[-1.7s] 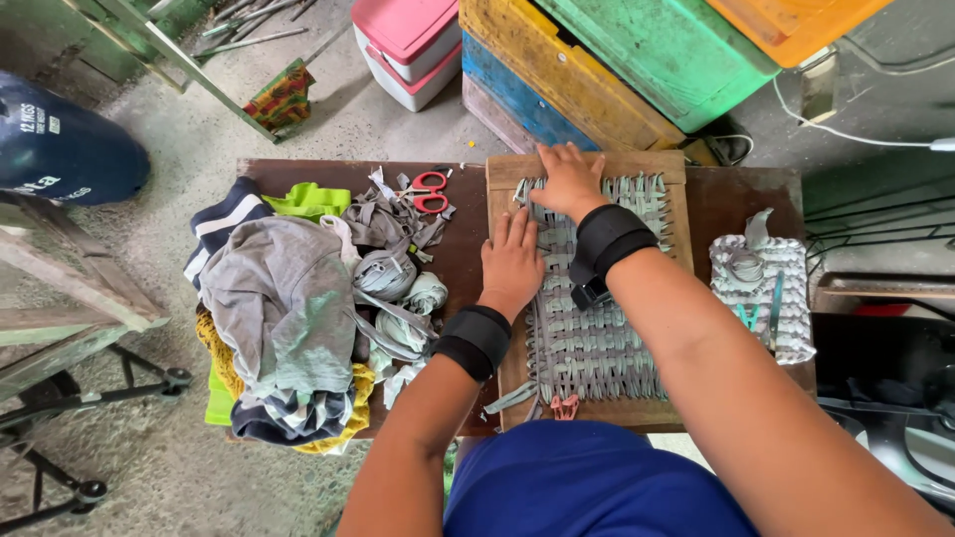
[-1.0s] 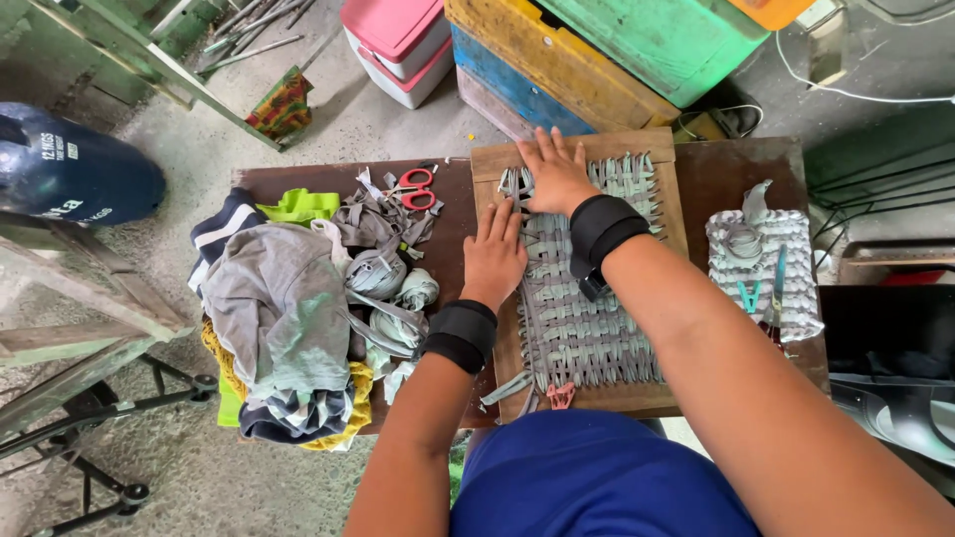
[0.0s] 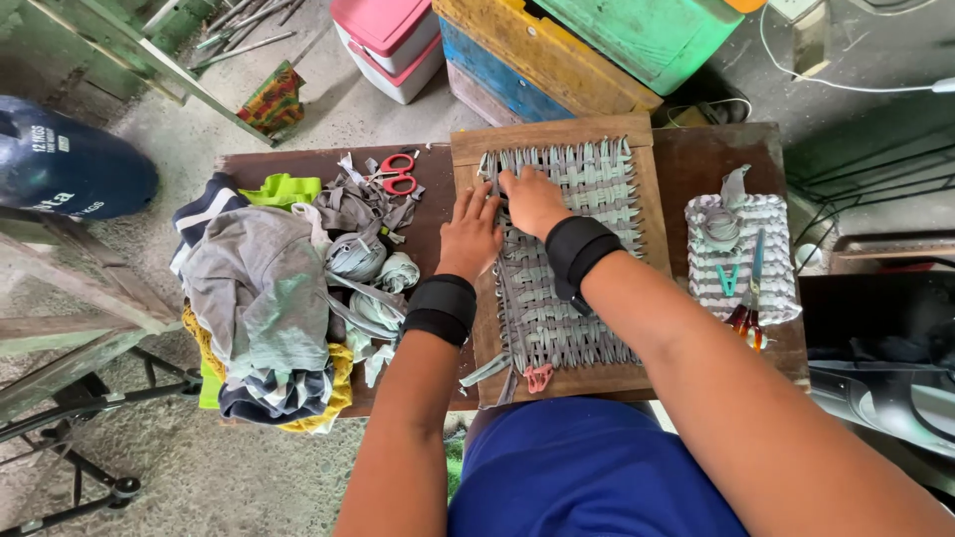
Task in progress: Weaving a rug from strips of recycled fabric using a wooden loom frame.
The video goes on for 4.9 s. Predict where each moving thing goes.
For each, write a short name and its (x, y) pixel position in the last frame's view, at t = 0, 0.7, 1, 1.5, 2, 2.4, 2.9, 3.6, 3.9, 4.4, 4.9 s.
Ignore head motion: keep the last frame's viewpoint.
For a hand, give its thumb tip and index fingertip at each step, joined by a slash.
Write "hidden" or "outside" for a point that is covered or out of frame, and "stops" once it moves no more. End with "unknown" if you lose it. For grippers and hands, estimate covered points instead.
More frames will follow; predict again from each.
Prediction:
right hand: (513, 201)/(511, 186) (506, 244)/(508, 205) (515, 229)/(508, 222) (513, 261)/(515, 239) (510, 260)/(510, 239) (518, 262)/(512, 247) (515, 280)/(508, 259) (525, 291)/(513, 278) (518, 306)/(517, 284) (521, 298)/(515, 284) (521, 324)/(517, 303)

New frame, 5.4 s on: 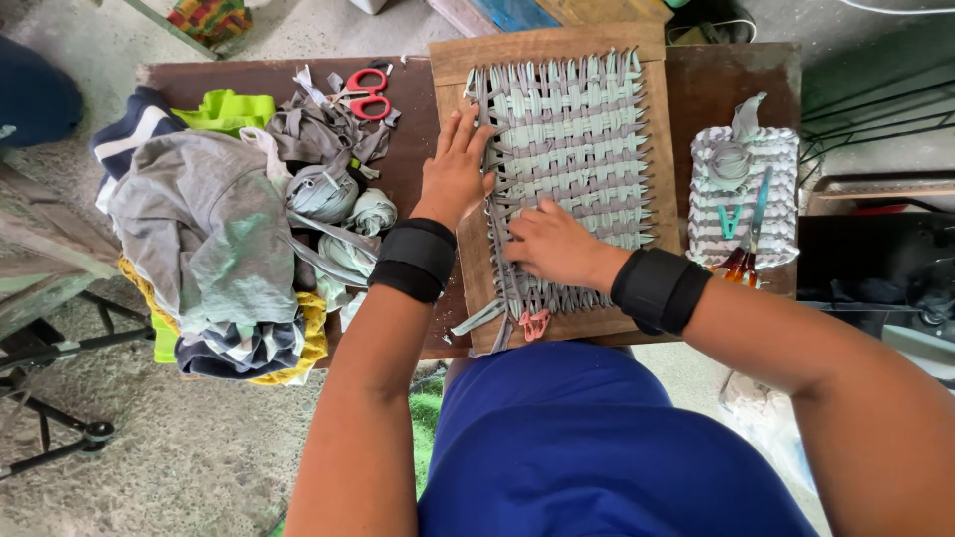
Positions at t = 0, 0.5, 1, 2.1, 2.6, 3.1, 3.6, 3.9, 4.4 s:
long grey fabric strip: (494, 224) (494, 224) (494, 224) (494, 224) (494, 224) (494, 224) (494, 224) (494, 224) (497, 188)
left hand: (487, 178)/(488, 131) (484, 176)/(489, 129) (484, 178)/(491, 132) (493, 320)/(507, 303) (504, 328)/(505, 308) (505, 333)/(504, 303) (504, 335)/(507, 304) (504, 334)/(508, 302) (494, 303)/(517, 276)
right hand: (529, 270)/(517, 255) (522, 289)/(509, 264) (526, 282)/(523, 286) (548, 335)/(540, 312) (546, 325)/(550, 309) (515, 331)/(515, 321) (519, 335)/(522, 322) (517, 333)/(520, 322) (514, 89)/(498, 103)

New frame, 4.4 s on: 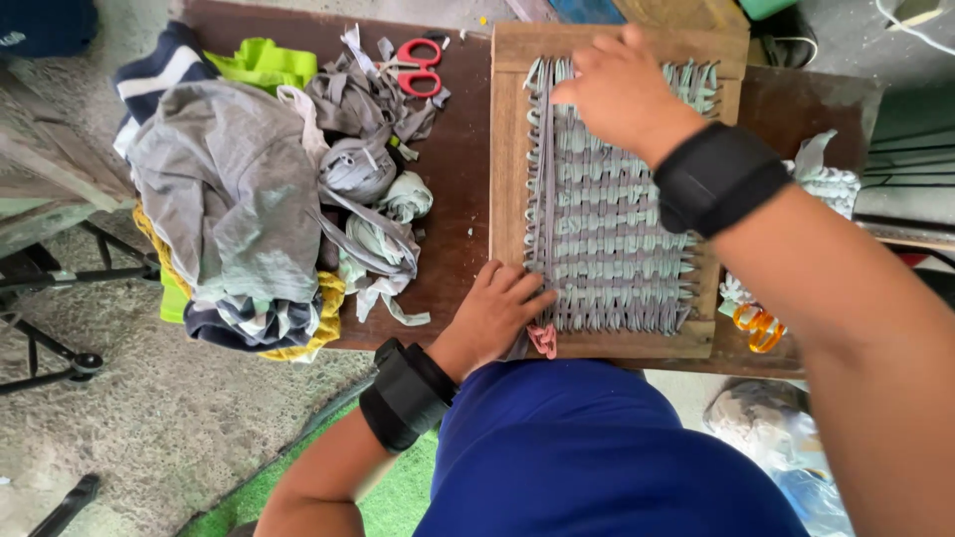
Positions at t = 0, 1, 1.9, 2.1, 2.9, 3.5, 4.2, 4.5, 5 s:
long grey fabric strip: (546, 194) (529, 164) (591, 331) (559, 321) (532, 312) (529, 312) (547, 308) (557, 278) (579, 237)
left hand: (525, 313)/(553, 288) (523, 308)/(522, 300) (538, 328)/(534, 307) (514, 323)/(519, 322) (517, 326)/(521, 325) (514, 334)/(525, 324) (522, 336)/(529, 318) (525, 324)/(513, 322) (535, 316)/(527, 301)
right hand: (582, 92)/(561, 104) (521, 62)/(525, 58) (566, 313)/(554, 311) (557, 298)/(550, 295) (555, 294)/(560, 295) (544, 293)/(549, 294) (540, 284)/(543, 284) (539, 238)/(540, 237) (585, 161)/(601, 150)

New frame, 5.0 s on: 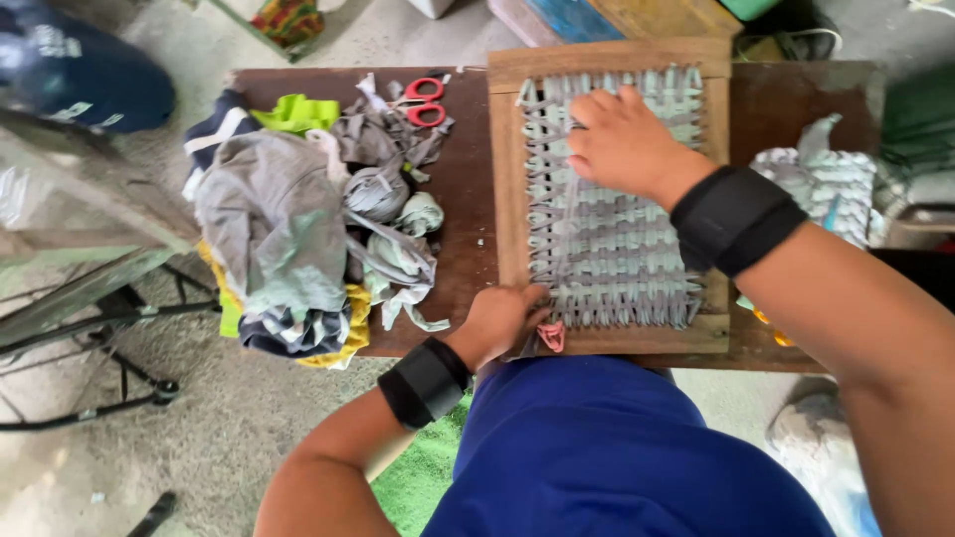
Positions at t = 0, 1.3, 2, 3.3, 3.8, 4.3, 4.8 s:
long grey fabric strip: (564, 224) (561, 307) (554, 310) (552, 314) (555, 306) (547, 311) (548, 307)
left hand: (548, 312)/(540, 298) (534, 322)/(544, 305) (528, 320)/(543, 300) (525, 331)/(544, 295) (532, 340)/(545, 293) stops
right hand: (576, 162)/(590, 151) (570, 284)/(566, 284) (555, 289)/(550, 285) (559, 281)/(561, 276) (564, 285)/(564, 277) (554, 286)/(555, 285) (555, 285)/(558, 281)

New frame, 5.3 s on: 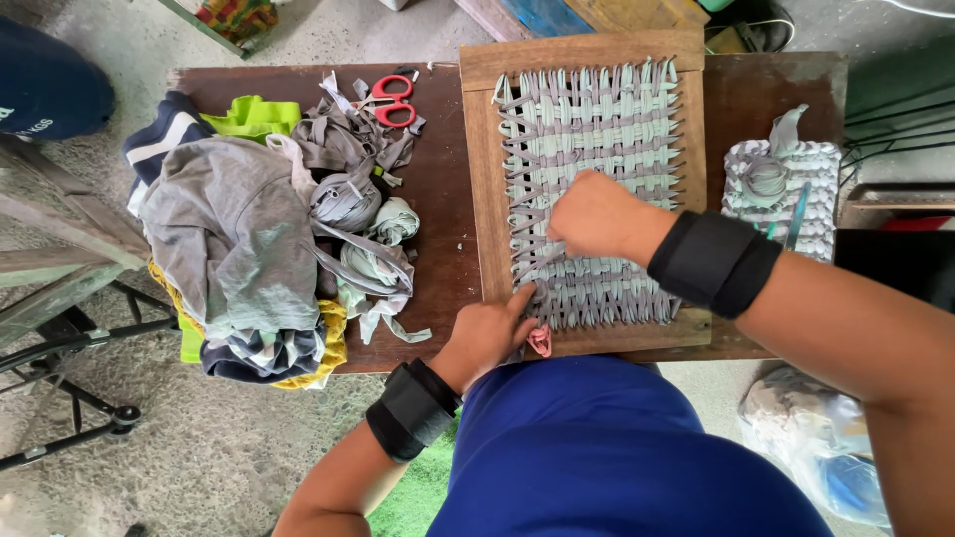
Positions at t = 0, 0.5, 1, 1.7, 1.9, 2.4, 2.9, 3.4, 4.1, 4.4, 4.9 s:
long grey fabric strip: (545, 257) (548, 206) (536, 213) (538, 224) (536, 230) (533, 239) (542, 236) (538, 276) (538, 284) stops
left hand: (535, 321)/(530, 284) (537, 325)/(528, 295) (535, 256)/(521, 259) (544, 265)/(523, 266) (530, 255)/(515, 259) (532, 266)/(515, 270) (538, 274)/(520, 274) (516, 294)/(530, 263) (514, 302)/(531, 273) (509, 302)/(530, 271) (517, 311)/(528, 267)
right hand: (563, 259)/(563, 235) (533, 156)/(566, 153) (533, 238)/(535, 220) (546, 231)/(518, 209) (542, 241)/(508, 228) (557, 219)/(533, 220) (557, 198)/(563, 193) (542, 249)/(547, 250) (548, 263)/(538, 258) (541, 265)/(546, 255) (536, 260)/(544, 252)

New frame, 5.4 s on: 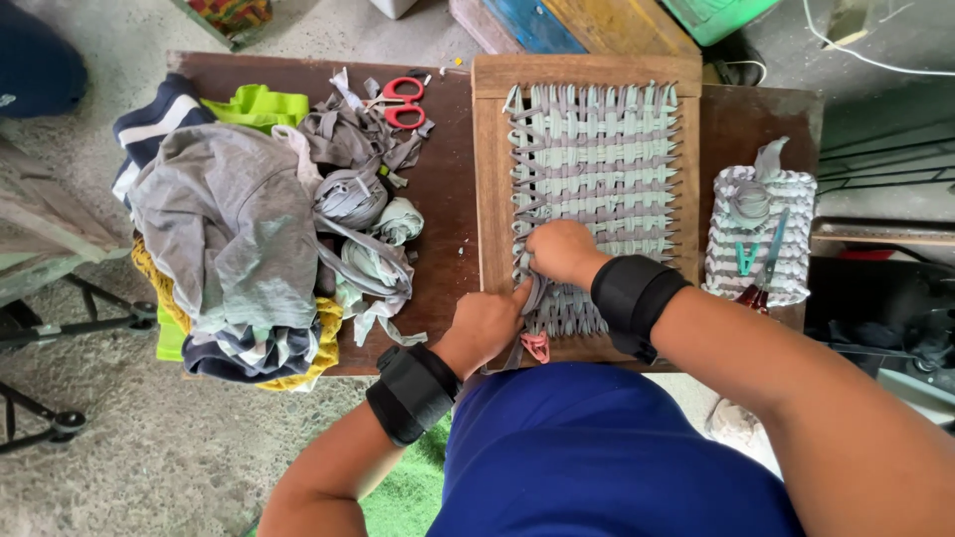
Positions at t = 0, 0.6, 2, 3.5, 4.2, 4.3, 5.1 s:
long grey fabric strip: (533, 291) (533, 287) (536, 263) (513, 271) (535, 268) (533, 267) (525, 269)
left hand: (519, 315)/(527, 280) (519, 317)/(525, 277) (532, 262)/(525, 246) (538, 258)/(536, 258) (512, 287)/(512, 282) (512, 287)/(515, 279) (511, 287)/(515, 270)
right hand: (540, 262)/(542, 259) (539, 260)/(541, 257) (564, 278)/(573, 258) (538, 270)/(518, 269) (540, 242)/(535, 243) (537, 244)/(532, 243) (531, 231)/(534, 233)

